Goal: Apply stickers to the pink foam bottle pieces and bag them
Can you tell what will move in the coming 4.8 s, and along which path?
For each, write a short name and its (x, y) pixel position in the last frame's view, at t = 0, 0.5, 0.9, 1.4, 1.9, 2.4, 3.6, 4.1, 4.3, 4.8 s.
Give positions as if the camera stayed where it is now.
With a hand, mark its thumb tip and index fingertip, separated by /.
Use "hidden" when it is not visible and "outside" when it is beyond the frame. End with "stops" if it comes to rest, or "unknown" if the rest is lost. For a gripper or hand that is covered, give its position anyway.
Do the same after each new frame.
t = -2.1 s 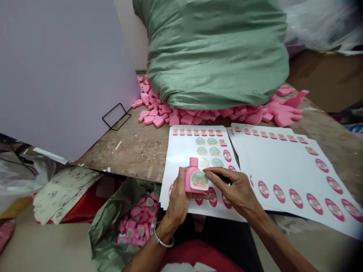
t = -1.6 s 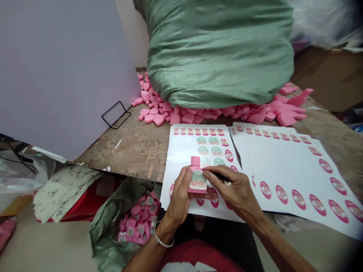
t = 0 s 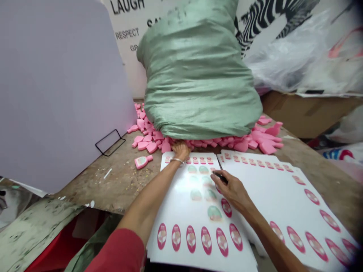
black tweezers: (220, 177) (212, 205) (208, 209) (216, 209) (225, 211) (226, 212) (218, 209) (229, 168) (223, 147) (233, 187)
pink foam bottle: hidden (174, 162) (184, 192) (177, 190) (195, 201) (195, 202) (197, 203) (158, 194) (134, 181) (128, 166)
green label sticker: (214, 213) (214, 213) (214, 213) (214, 213) (214, 213) (211, 214) (197, 209) (160, 197) hidden hidden
left hand: (190, 145)/(185, 145) (182, 172)/(176, 167) (195, 205)/(191, 198) (178, 191)/(181, 193) (199, 200)/(202, 199) (200, 202)/(202, 199) (197, 205)/(203, 198) (167, 198)/(165, 189) (146, 184)/(130, 170) (213, 198)/(215, 187)
right hand: (213, 174)/(213, 173) (212, 204)/(211, 205) (208, 210)/(208, 211) (214, 209)/(214, 209) (224, 211)/(224, 212) (219, 212)/(224, 212) (207, 206)/(205, 199) (216, 168)/(219, 164) (219, 149)/(221, 146) (228, 188)/(225, 185)

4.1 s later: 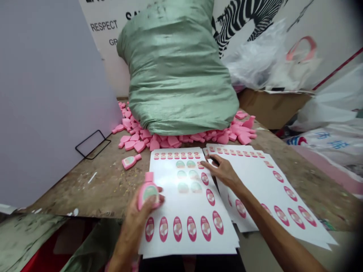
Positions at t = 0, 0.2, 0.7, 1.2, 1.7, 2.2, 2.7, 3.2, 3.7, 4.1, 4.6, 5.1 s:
black tweezers: (213, 159) (207, 141) (215, 175) (222, 191) (209, 185) (216, 186) (212, 190) (209, 186) (194, 146) (176, 148) (194, 180) (193, 181)
pink foam bottle: (149, 193) (122, 183) (114, 168) stops
pink foam bottle: hidden hidden (201, 178) (200, 197) (190, 190) (185, 188) (188, 193) (188, 194) (134, 182) (123, 170) stops
pink foam bottle: hidden hidden hidden hidden hidden hidden hidden hidden hidden (170, 146) (173, 187) (174, 189)
green label sticker: (196, 187) (196, 187) (196, 187) (196, 187) (196, 187) (198, 186) (191, 192) (190, 190) (138, 185) hidden hidden hidden
left hand: (156, 194)/(154, 186) (135, 184)/(117, 171) (199, 188)/(200, 177) (200, 188)/(199, 190) (195, 182)/(194, 184) (185, 178)/(190, 182) (178, 177)/(195, 181) (197, 192)/(196, 184) (145, 187)/(137, 177) (157, 169)/(157, 166) (178, 180)/(177, 182) (179, 183)/(178, 183)
right hand: (201, 161)/(204, 157) (203, 143)/(206, 140) (211, 177)/(209, 175) (218, 189)/(218, 190) (206, 184)/(207, 186) (206, 184)/(212, 185) (199, 187)/(197, 184) (198, 186)/(201, 176) (186, 149)/(189, 146) (168, 155)/(175, 151) (193, 178)/(194, 180) (189, 182)/(192, 182)

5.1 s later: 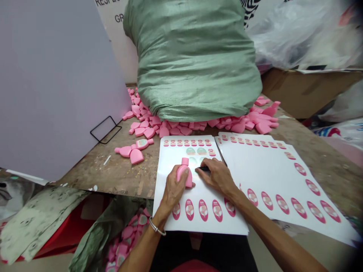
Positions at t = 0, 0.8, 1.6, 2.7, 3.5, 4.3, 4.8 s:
black tweezers: (203, 168) (207, 172) (206, 157) hidden (215, 158) (222, 161) (219, 163)
pink foam bottle: (184, 174) (187, 175) (182, 181) (139, 167) stops
pink foam bottle: hidden hidden hidden (181, 159) (198, 163) stops
green label sticker: (192, 175) (189, 177) (183, 182) (138, 166) stops
left hand: (189, 169)/(188, 169) (173, 164)/(191, 167) (187, 184)/(188, 175) (187, 158)/(186, 158) (204, 157)/(202, 158) (190, 153)/(204, 159) (191, 154)/(203, 159)
right hand: (199, 169)/(203, 170) (194, 170)/(193, 168) (193, 163)/(197, 153) unknown

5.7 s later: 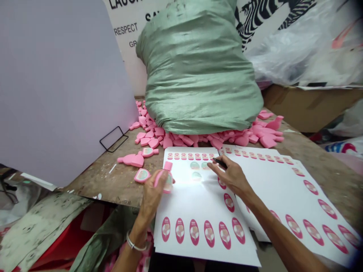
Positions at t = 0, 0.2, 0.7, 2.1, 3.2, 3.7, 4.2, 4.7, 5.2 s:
black tweezers: (220, 162) (195, 145) (192, 176) (205, 173) (209, 173) (208, 172) (205, 170) (204, 173) (206, 182)
pink foam bottle: (164, 179) (142, 172) (156, 163) stops
pink foam bottle: hidden hidden (180, 169) (186, 171) (190, 175) (190, 175) (193, 178) (193, 182) (194, 184)
green label sticker: (166, 181) (162, 175) (155, 165) stops
green label sticker: (196, 176) (196, 176) (196, 176) (196, 176) (191, 176) (190, 176) (193, 180) (193, 183) (194, 183)
left hand: (166, 171)/(170, 177) (148, 168)/(138, 159) (180, 166)/(183, 167) (192, 166)/(188, 167) (180, 165)/(194, 168) (196, 174)/(194, 169) (205, 185)/(200, 174) (196, 178)/(199, 173) (189, 173)/(198, 176)
right hand: (208, 163)/(213, 163) (193, 147)/(196, 144) (187, 173)/(187, 180) (201, 173)/(205, 174) (197, 171)/(195, 172) (196, 171)/(195, 171) (192, 176)/(196, 162) (194, 174)/(198, 178) (194, 189)/(193, 175)

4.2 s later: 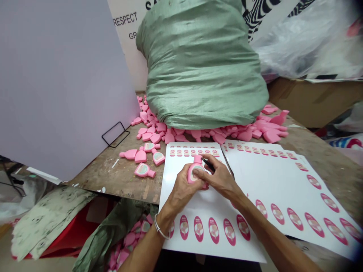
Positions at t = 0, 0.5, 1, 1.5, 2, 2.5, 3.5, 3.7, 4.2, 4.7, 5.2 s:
black tweezers: (208, 164) (208, 167) (209, 175) (218, 173) (175, 164) (196, 171) (246, 187) (249, 186) (213, 157) stops
pink foam bottle: (158, 157) (158, 157) (158, 157) (158, 157) (158, 157) (157, 164) stops
pink foam bottle: (196, 172) (197, 176) (197, 178) (207, 177) (169, 170) (155, 186) stops
pink foam bottle: hidden hidden hidden hidden hidden hidden (173, 182) (191, 176) (197, 162) stops
green label sticker: (196, 174) (196, 177) (197, 177) (207, 177) (168, 170) (155, 186) stops
left hand: (209, 178)/(203, 168) (200, 172)/(203, 167) (193, 167)/(201, 170) (171, 168)/(176, 168) (149, 146)/(152, 145) (159, 159)/(158, 155) (179, 176)/(177, 176) (198, 170)/(195, 171) (202, 156)/(200, 159) (200, 155)/(199, 159) (199, 154)/(198, 158)
right hand: (196, 170)/(199, 156) (198, 168)/(201, 172) (198, 182)/(196, 169) (206, 171)/(208, 171) (165, 165)/(173, 172) unknown

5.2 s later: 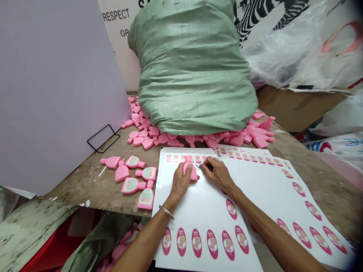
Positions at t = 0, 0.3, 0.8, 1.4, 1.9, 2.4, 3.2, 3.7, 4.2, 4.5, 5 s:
black tweezers: (206, 166) (203, 167) (216, 162) (213, 170) (206, 162) (218, 143) (221, 167) (220, 170) (226, 169) (231, 172) (225, 175)
pink foam bottle: (190, 170) (190, 170) (188, 167) (191, 168) (194, 178) (143, 164) (145, 158) stops
green label sticker: hidden hidden (200, 161) (192, 169) (195, 179) hidden hidden hidden hidden hidden hidden
left hand: (193, 163)/(191, 166) (192, 162)/(191, 166) (180, 159)/(190, 163) (183, 158)/(197, 164) (206, 187)/(203, 173) (153, 159)/(145, 151) (212, 166)/(208, 169) (210, 165)/(206, 168) (203, 162)/(203, 167) (193, 158)/(208, 165) (191, 158)/(209, 166)
right hand: (202, 165)/(204, 168) (200, 166)/(204, 168) (205, 160)/(207, 163) (199, 167)/(197, 167) (195, 169)/(198, 157) (212, 145)/(215, 142) (219, 167)/(220, 170) (216, 169)/(219, 172) (219, 166)/(224, 169) (219, 167)/(216, 165) (210, 170)/(207, 167)

